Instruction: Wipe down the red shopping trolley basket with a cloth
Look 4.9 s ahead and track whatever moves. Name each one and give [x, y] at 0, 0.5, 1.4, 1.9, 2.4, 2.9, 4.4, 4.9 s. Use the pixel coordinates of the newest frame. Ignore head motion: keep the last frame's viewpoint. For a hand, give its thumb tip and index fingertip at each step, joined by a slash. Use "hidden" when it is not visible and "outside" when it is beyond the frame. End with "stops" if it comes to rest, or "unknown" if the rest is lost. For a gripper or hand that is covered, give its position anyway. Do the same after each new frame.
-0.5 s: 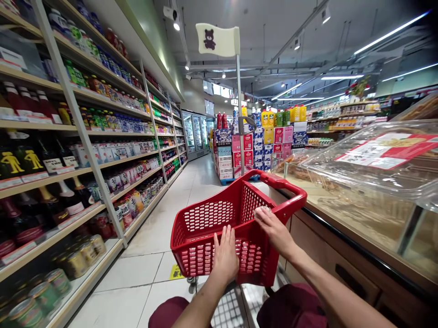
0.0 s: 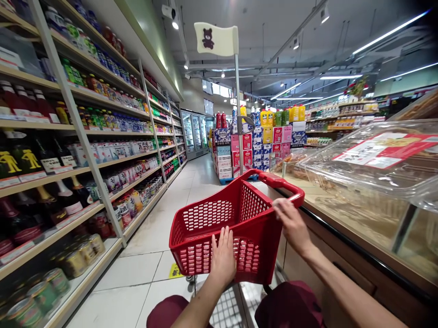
red shopping trolley: [230, 231] [231, 232] [233, 232] [234, 236] [234, 237] [233, 233] [223, 220] [241, 209]
small white cloth: [278, 203] [275, 219] [231, 243] [187, 243] [200, 260] [225, 244] [290, 194] [279, 195]
right hand: [277, 221]/[266, 211] [279, 238]/[271, 228] [229, 257]/[219, 248] [191, 269]/[181, 262] [201, 270]/[191, 262] [229, 258]/[220, 248] [292, 214]/[283, 200] [278, 206]/[274, 196]

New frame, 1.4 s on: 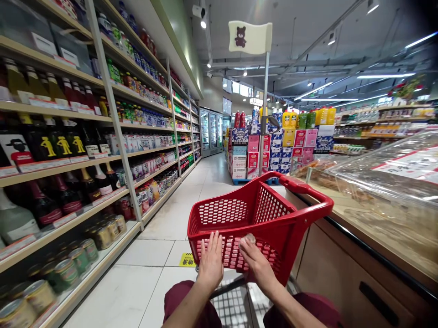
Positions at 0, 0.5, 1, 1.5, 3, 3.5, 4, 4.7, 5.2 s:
red shopping trolley: [250, 230] [251, 233] [251, 234] [250, 230] [241, 216] [260, 208] [245, 207] [237, 224] [231, 220]
small white cloth: [248, 240] [206, 232] [216, 250] [242, 240] [317, 199] [303, 198] [270, 206] [277, 229] [260, 241]
left hand: [218, 258]/[222, 235] [191, 262]/[195, 239] [192, 261]/[196, 235] [228, 251]/[233, 228] [257, 227]/[259, 210] unknown
right hand: [245, 253]/[236, 242] [208, 257]/[199, 248] [217, 260]/[208, 250] [245, 253]/[238, 242] [317, 220]/[308, 204] [302, 210]/[298, 199] [261, 217]/[258, 211] [275, 244]/[264, 241] [260, 248]/[251, 241]

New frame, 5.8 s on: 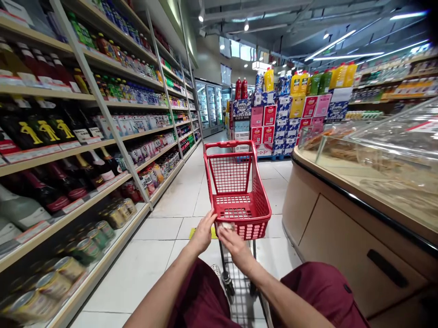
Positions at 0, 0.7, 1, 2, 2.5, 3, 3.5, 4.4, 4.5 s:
small white cloth: [226, 227] [237, 216] [252, 218] [266, 222] [238, 229] [225, 235] [236, 212] [239, 211] [266, 203]
left hand: [207, 231]/[218, 216] [215, 227]/[222, 216] [227, 236]/[233, 216] [235, 243]/[242, 222] [221, 241]/[222, 218] [213, 243]/[215, 219] [225, 236]/[228, 214] [227, 238]/[230, 215] [228, 240]/[230, 215]
right hand: [231, 243]/[220, 236] [240, 237]/[230, 228] [253, 239]/[244, 232] [270, 235]/[262, 230] [243, 238]/[235, 234] [228, 238]/[219, 234] [238, 222]/[230, 214] [250, 224]/[241, 214] [262, 221]/[254, 207]

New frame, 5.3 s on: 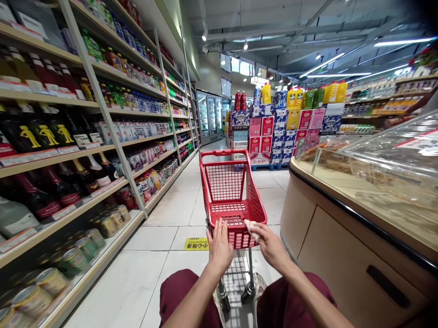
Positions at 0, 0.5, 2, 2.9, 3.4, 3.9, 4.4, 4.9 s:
small white cloth: [252, 228] [240, 229] [263, 218] [236, 222] [259, 219] [244, 219] [223, 223] [223, 225]
left hand: [227, 245]/[229, 221] [245, 233]/[250, 235] [223, 249]/[224, 223] [223, 249]/[223, 224] [221, 250]/[221, 225] [221, 250]/[221, 226] [213, 250]/[214, 225] [212, 248]/[215, 225]
right hand: [256, 238]/[244, 229] [243, 243]/[238, 226] [256, 229]/[247, 217] [246, 231]/[237, 221] [251, 228]/[245, 217] [246, 229]/[239, 218] [233, 232]/[225, 223] [227, 234]/[219, 224]

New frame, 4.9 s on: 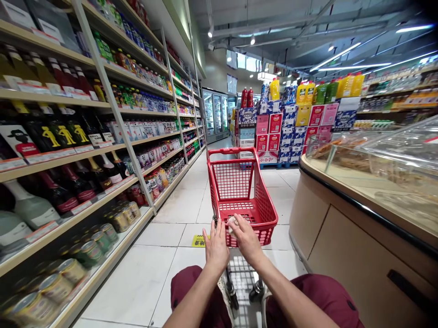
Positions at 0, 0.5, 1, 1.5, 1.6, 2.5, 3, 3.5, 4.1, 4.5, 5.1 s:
small white cloth: [232, 222] [273, 219] [254, 221] [241, 220] [244, 218] [267, 219] [239, 221] [228, 219] [257, 219] [249, 221] [276, 216]
left hand: [221, 245]/[224, 222] [224, 246]/[225, 221] [228, 247]/[229, 223] [233, 247]/[234, 224] [233, 248]/[234, 224] [233, 247]/[234, 223] [227, 245]/[228, 222] [215, 242]/[213, 221] [224, 242]/[226, 220] [232, 244]/[235, 222] [236, 245]/[240, 222]
right hand: [236, 231]/[228, 222] [264, 225]/[259, 214] [255, 227]/[248, 216] [249, 229]/[241, 219] [250, 229]/[242, 219] [263, 226]/[257, 214] [247, 230]/[239, 220] [233, 228]/[226, 218] [256, 225]/[249, 214] [256, 227]/[249, 217] [269, 225]/[263, 212]

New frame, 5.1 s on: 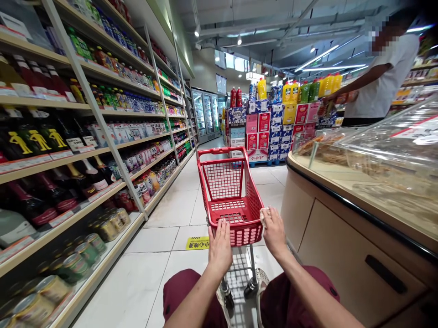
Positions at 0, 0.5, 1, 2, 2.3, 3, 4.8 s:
small white cloth: [264, 214] [232, 221] [232, 219] [233, 222] [251, 214] [235, 225] [262, 223]
left hand: [227, 247]/[230, 223] [220, 246]/[223, 223] [211, 245]/[213, 223] [215, 245]/[218, 222] [220, 245]/[221, 222] [225, 250]/[225, 226] [225, 256]/[228, 231]
right hand: [258, 224]/[251, 212] [241, 229]/[234, 220] [232, 229]/[225, 219] [243, 230]/[233, 221] [252, 227]/[243, 216] [241, 236]/[232, 228] [259, 232]/[253, 220]

